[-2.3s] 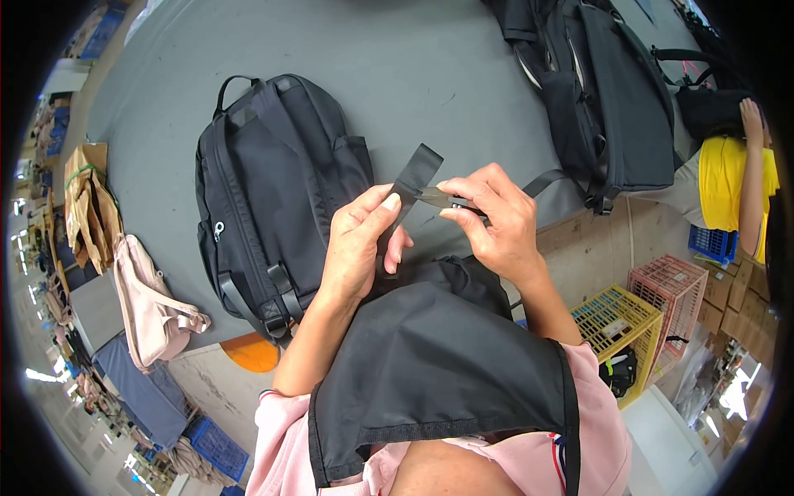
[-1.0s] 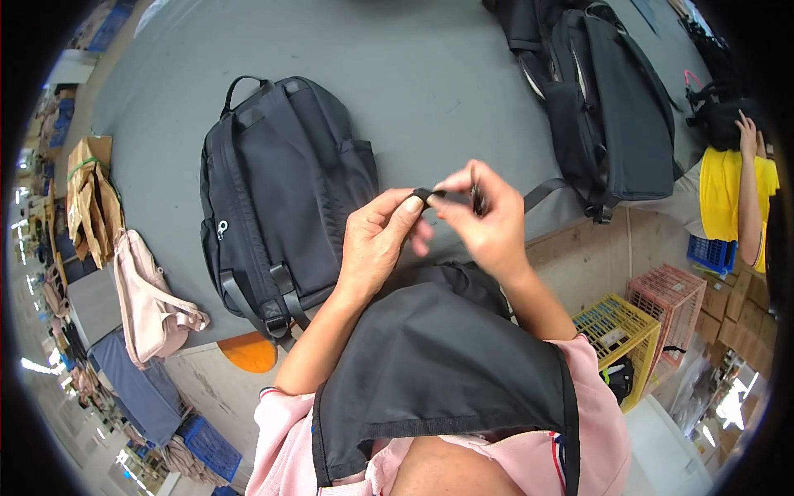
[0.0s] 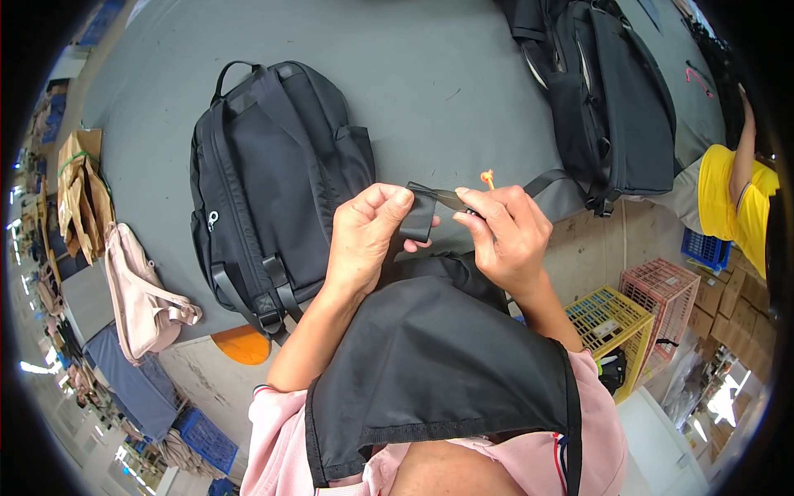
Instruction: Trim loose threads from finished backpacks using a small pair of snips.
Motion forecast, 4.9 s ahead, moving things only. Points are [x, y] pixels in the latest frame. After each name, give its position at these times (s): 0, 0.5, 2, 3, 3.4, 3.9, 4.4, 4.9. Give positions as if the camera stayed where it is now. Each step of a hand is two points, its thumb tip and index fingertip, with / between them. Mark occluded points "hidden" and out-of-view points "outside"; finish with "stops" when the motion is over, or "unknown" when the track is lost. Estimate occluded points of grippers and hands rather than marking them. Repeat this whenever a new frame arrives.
thread snips with orange cord: [454, 201] [458, 209] [345, 208] [360, 100] [357, 139] [492, 133] [542, 92] [509, 140]
black backpack: [280, 188] [281, 188] [268, 205] [261, 190] [306, 189] [377, 13] [631, 63] [631, 63]
left hand: [405, 187]/[415, 197] [408, 188]/[414, 201] [242, 230]/[216, 190] [131, 200]/[140, 174] [225, 195]/[200, 178] unknown
right hand: [458, 212]/[465, 191] [454, 217]/[462, 197] [344, 215]/[325, 182] [320, 103]/[320, 116] [342, 158]/[368, 118] [475, 111]/[468, 106] [579, 85]/[569, 71] [509, 114]/[504, 105]

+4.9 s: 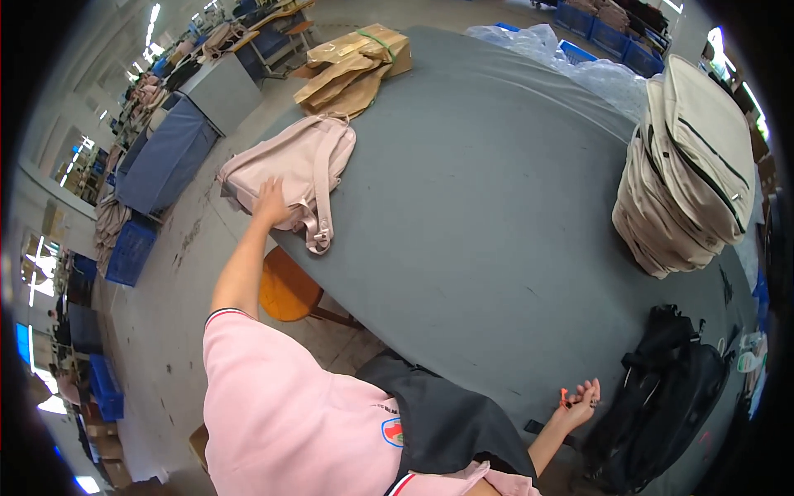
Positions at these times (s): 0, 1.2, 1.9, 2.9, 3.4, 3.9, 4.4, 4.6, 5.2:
thread snips with orange cord: [581, 399] [562, 268] [529, 208] [517, 208] [513, 204] [518, 202] [525, 213] [513, 210] [511, 208]
pink backpack: [292, 171] [456, 284] [463, 268] [467, 243] [466, 245] [466, 252] [468, 251] [467, 257] [467, 262]
left hand: [289, 208]/[283, 176] [451, 351]/[471, 336] [459, 344]/[475, 336] [498, 202]/[508, 192] [498, 202]/[506, 193] [502, 207]/[500, 199] [500, 209]/[501, 192] stops
right hand: [596, 387]/[597, 380] [548, 266]/[546, 264] [517, 211]/[520, 209] [518, 206]/[524, 199] [511, 209]/[515, 202] [524, 207]/[524, 201] [519, 214]/[526, 208] [511, 218]/[517, 208] [514, 217]/[515, 205]

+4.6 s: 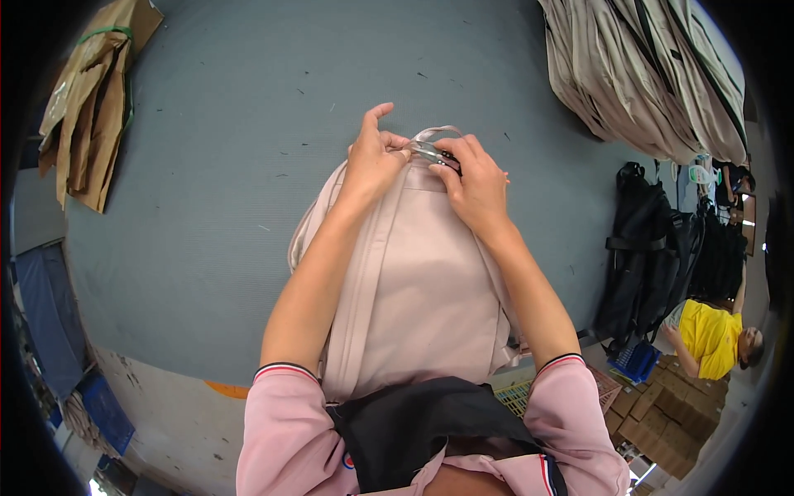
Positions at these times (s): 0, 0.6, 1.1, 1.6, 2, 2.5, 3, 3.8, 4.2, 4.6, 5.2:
thread snips with orange cord: [435, 155] [432, 152] [470, 156] [477, 170] [468, 160] [472, 162] [474, 158] [486, 158] [478, 151] [476, 148] [469, 153]
left hand: [409, 151]/[389, 113] [410, 150]/[380, 112] [448, 135]/[436, 118] [445, 137]/[449, 125] [443, 137]/[447, 121] [445, 135]/[445, 121] [444, 142]/[453, 127] [457, 123]/[453, 126] [455, 125]/[451, 125] [457, 124]/[451, 124] [452, 122]/[446, 120]
right hand: [438, 167]/[441, 149] [441, 163]/[437, 147] [471, 162]/[470, 157] [467, 172]/[477, 163] [467, 167]/[474, 158] [467, 166]/[475, 158] [468, 159]/[477, 150] [480, 166]/[487, 149] [482, 159]/[479, 144] [494, 152]/[480, 145] [453, 155]/[463, 150]

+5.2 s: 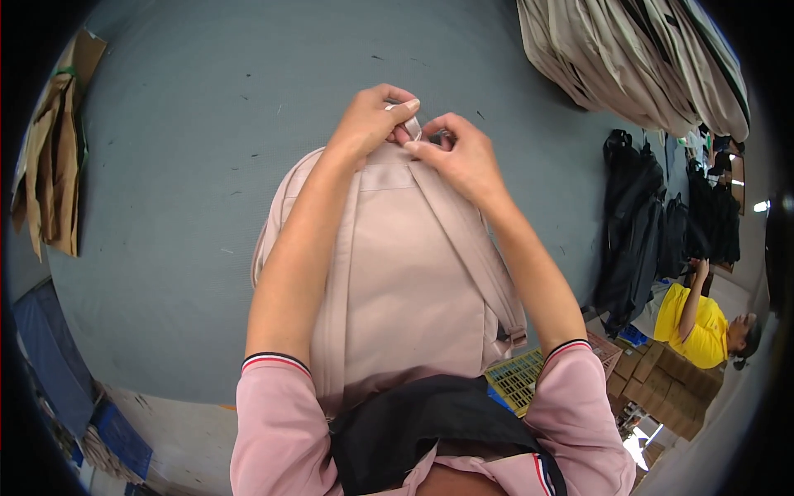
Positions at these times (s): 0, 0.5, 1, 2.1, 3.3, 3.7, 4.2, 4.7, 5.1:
thread snips with orange cord: [440, 138] [463, 131] [462, 198] [464, 223] [512, 330] [587, 213] [560, 207] [575, 246] [565, 284]
pink backpack: [395, 270] [396, 270] [393, 264] [381, 275] [386, 282] [407, 321] [404, 292] [407, 306] [410, 319]
left hand: [417, 105]/[411, 103] [405, 96]/[399, 84] [387, 105]/[386, 85] [354, 218]/[328, 236] [342, 372]/[320, 360] [288, 176]/[291, 163] [315, 176]/[315, 178] [298, 275]/[305, 274] [315, 306]/[301, 282]
right hand: [421, 142]/[434, 135] [438, 141]/[434, 144] [437, 207]/[448, 208] [434, 224]/[454, 232] [495, 337]/[501, 318] [558, 217]/[556, 210] [539, 208]/[534, 208] [551, 238]/[555, 225] [549, 269]/[543, 266]

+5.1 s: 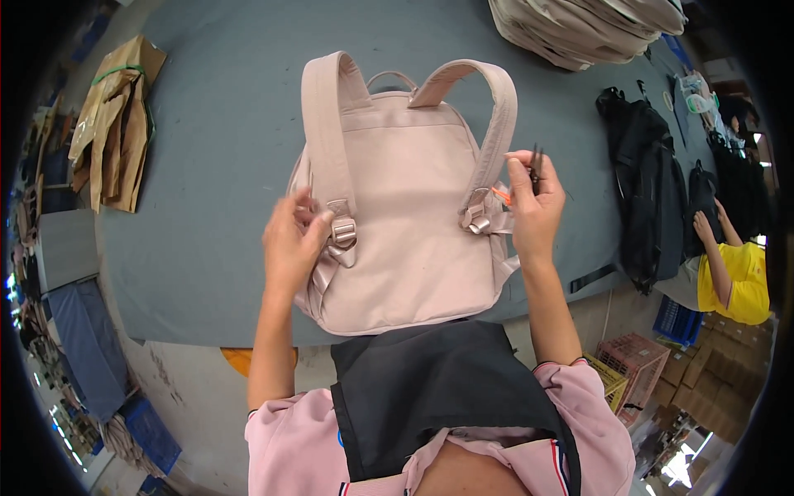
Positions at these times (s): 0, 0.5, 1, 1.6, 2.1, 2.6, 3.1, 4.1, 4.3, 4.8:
thread snips with orange cord: [536, 171] [480, 87] [471, 101] [455, 111] [448, 114] [448, 104] [449, 100] stops
left hand: [326, 213]/[317, 197] [417, 121]/[420, 104] [400, 85]/[397, 94] [417, 101]/[402, 85] [427, 93]/[409, 93] [427, 86]/[416, 87] stops
right hand: [514, 158]/[510, 157] [463, 83]/[453, 79] [460, 96]/[448, 98] [441, 108]/[439, 107] [446, 118]/[453, 113] [450, 109]/[457, 101] [452, 106]/[457, 97] [453, 107]/[454, 95] [444, 106]/[447, 92] [435, 111]/[442, 103]

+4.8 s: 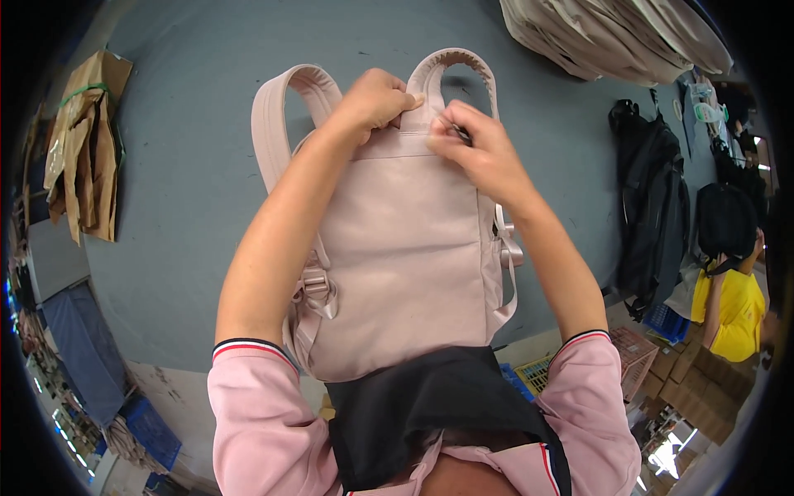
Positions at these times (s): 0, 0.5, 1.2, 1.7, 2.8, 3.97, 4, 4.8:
thread snips with orange cord: [457, 131] [457, 136] [495, 202] [420, 291] [430, 365] [403, 367] [403, 362] [441, 352]
pink backpack: [397, 248] [397, 249] [370, 265] [373, 315] [388, 328] [405, 304] [404, 300] [406, 358]
left hand: [426, 99]/[417, 106] [429, 99]/[420, 103] [319, 264]/[307, 253] [394, 367]/[370, 335] [404, 379]/[391, 343] [369, 373]/[365, 341] [370, 374]/[364, 344] [379, 381]/[387, 363]
right hand: [433, 146]/[442, 135] [456, 146]/[466, 132] [471, 206]/[464, 201] [401, 306]/[390, 285] [427, 367]/[430, 361] [375, 339]/[357, 335] [377, 336]/[363, 330] [426, 357]/[436, 338]

